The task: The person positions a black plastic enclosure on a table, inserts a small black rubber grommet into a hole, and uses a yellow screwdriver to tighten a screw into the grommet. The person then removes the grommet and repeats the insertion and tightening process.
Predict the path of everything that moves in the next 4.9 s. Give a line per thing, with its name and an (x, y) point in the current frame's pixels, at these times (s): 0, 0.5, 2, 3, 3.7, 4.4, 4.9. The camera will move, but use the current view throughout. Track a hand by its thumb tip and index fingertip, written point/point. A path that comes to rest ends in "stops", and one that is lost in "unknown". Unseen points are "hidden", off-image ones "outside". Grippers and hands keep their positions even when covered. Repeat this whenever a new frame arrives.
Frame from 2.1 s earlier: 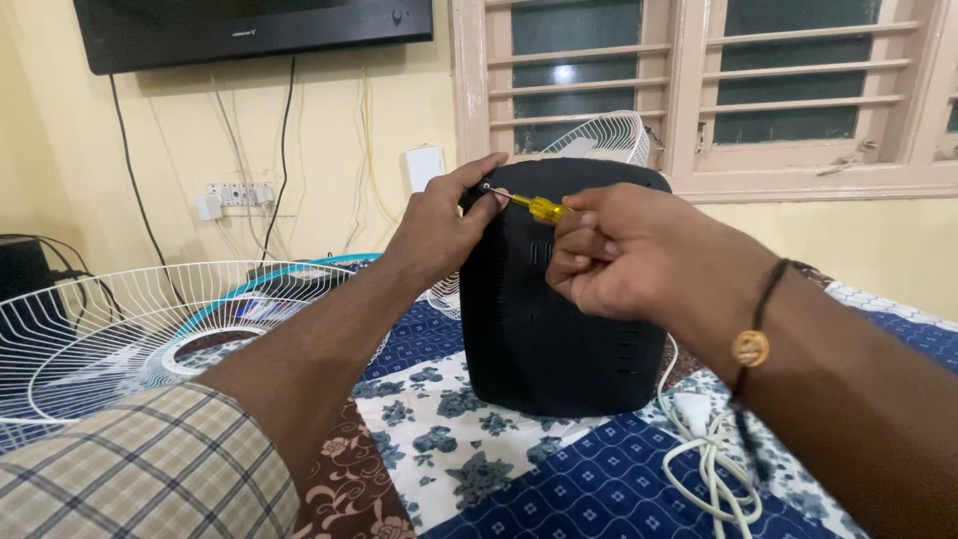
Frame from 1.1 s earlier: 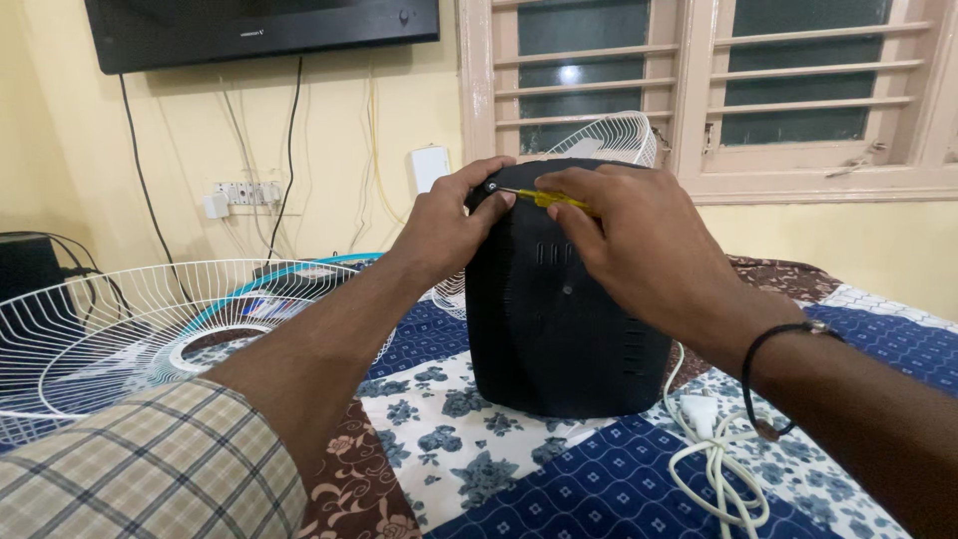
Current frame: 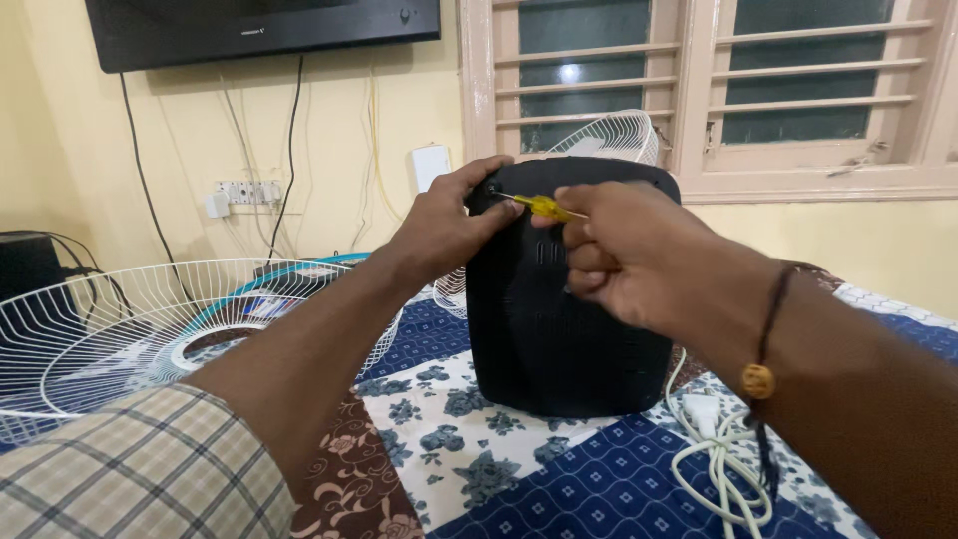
yellow screwdriver: (546, 208) (566, 178) (558, 212) (539, 192) (535, 203) (579, 169) (556, 188)
left hand: (516, 209)/(506, 162) (515, 194)/(513, 155) (508, 196)/(509, 155) (513, 198)/(506, 159) (508, 201)/(507, 160) (503, 201)/(503, 161) (482, 192)/(499, 162)
right hand: (572, 193)/(543, 229) (567, 193)/(565, 170) (585, 203)/(562, 233) (545, 200)/(542, 187) (558, 197)/(542, 232) (602, 172)/(599, 171) (572, 201)/(560, 182)

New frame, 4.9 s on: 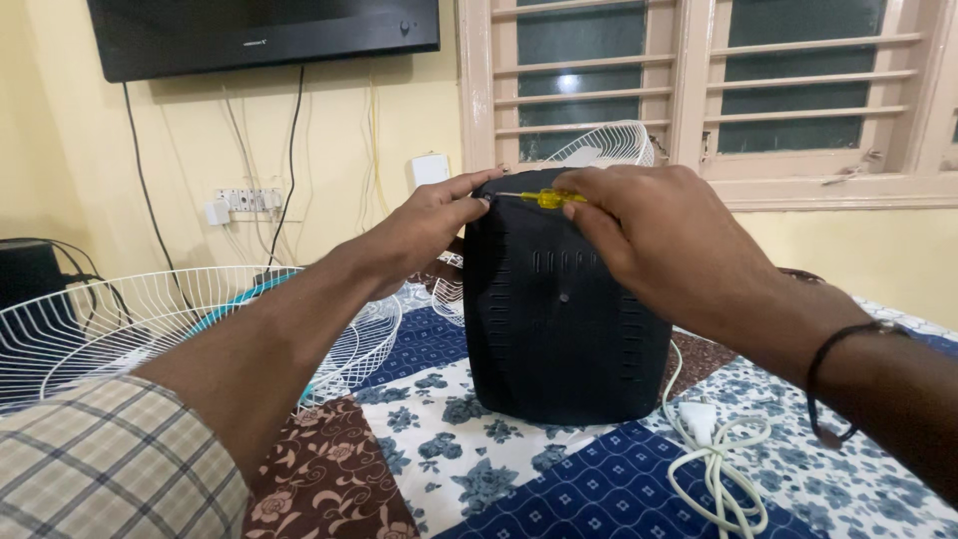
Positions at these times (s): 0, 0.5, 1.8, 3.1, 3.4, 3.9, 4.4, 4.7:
yellow screwdriver: (552, 199) (531, 199) (565, 244) (576, 167) (545, 219) (458, 240) (466, 225) (473, 227)
left hand: (481, 202)/(498, 172) (480, 198)/(496, 172) (488, 213)/(492, 170) (473, 160)/(480, 176) (515, 191)/(538, 188) (455, 218)/(489, 234) (459, 214)/(478, 214) (463, 225)/(479, 225)
right hand: (568, 212)/(557, 193) (542, 210)/(537, 197) (603, 235)/(565, 274) (585, 195)/(590, 155) (545, 255)/(554, 215) (610, 165)/(611, 146) (550, 169)/(557, 176) (556, 173)/(557, 172)

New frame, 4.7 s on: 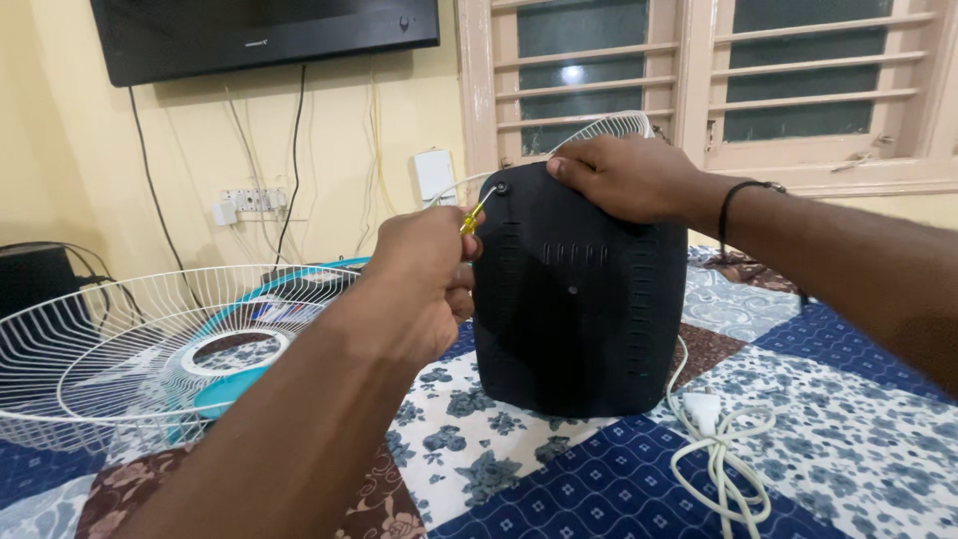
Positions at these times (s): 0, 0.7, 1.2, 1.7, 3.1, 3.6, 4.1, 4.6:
yellow screwdriver: (470, 223) (477, 220) (483, 212) (480, 212) (482, 201) (461, 241) (467, 214) (474, 213)
left hand: (460, 222)/(476, 221) (466, 218)/(481, 221) (461, 212)/(477, 226) (462, 217)/(480, 220) (474, 208)/(470, 228) (465, 230)/(494, 218) (461, 210)/(479, 212) (465, 208)/(486, 215)
right hand: (554, 167)/(555, 166) (551, 168)/(553, 166) (550, 169)/(553, 166) (548, 168)/(551, 168) (548, 169)/(550, 165) (548, 168)/(562, 182) (545, 114)/(559, 126) (536, 175)/(547, 183)

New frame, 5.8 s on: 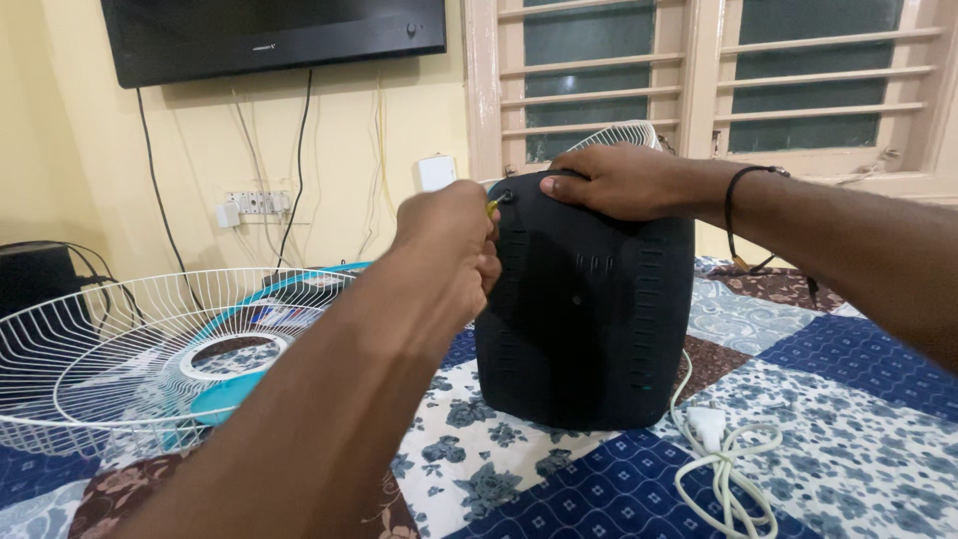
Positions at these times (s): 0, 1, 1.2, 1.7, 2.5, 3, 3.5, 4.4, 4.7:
left hand: (473, 213)/(485, 214) (482, 205)/(465, 210) (473, 214)/(479, 246) (478, 218)/(497, 221) (479, 218)/(491, 223) (470, 191)/(479, 203) (493, 206)/(484, 189) (479, 217)/(500, 216) (477, 215)/(494, 216)

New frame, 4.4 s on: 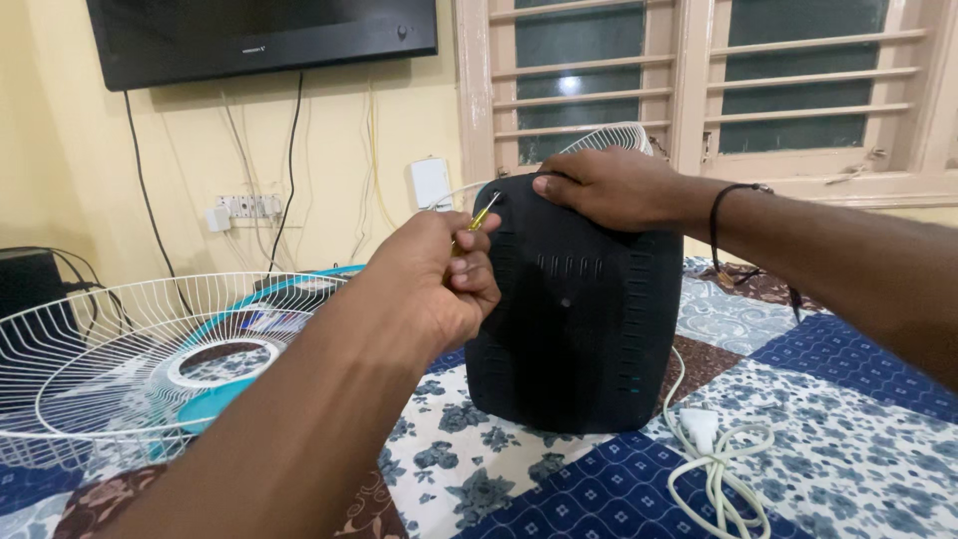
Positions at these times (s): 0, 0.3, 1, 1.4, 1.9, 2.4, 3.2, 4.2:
yellow screwdriver: (473, 225) (474, 225) (477, 224) (484, 208) hidden hidden (448, 225) (481, 213)
left hand: (468, 225)/(490, 223) (466, 223)/(484, 224) (470, 224)/(481, 227) (467, 203)/(476, 214) (484, 203)/(461, 199) (475, 228)/(471, 212) (440, 216)/(460, 221) (480, 223)/(486, 215)

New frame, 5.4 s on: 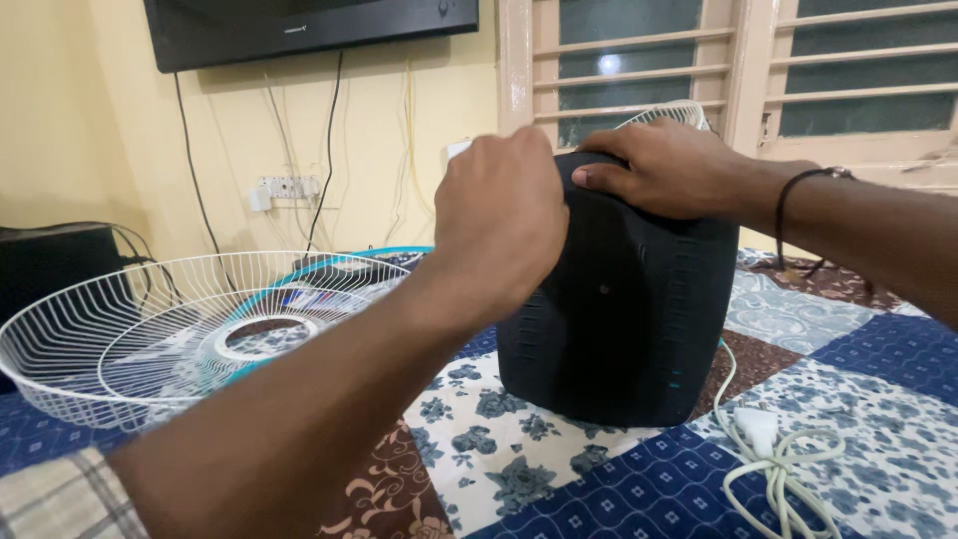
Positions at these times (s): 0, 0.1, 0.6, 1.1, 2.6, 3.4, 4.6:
yellow screwdriver: hidden hidden (519, 199) (637, 368) (732, 300) (616, 204) (575, 183)
left hand: (544, 195)/(531, 177) (541, 198)/(532, 188) (519, 209)/(513, 225) (631, 359)/(640, 351) (550, 169)/(532, 151) (553, 186)/(555, 162) (578, 198)/(559, 178)
right hand: (578, 176)/(587, 149) (580, 173)/(588, 147) (587, 167)/(595, 135) (706, 337)/(698, 332) (749, 343)/(742, 353) (616, 209)/(605, 187) (588, 171)/(574, 158)

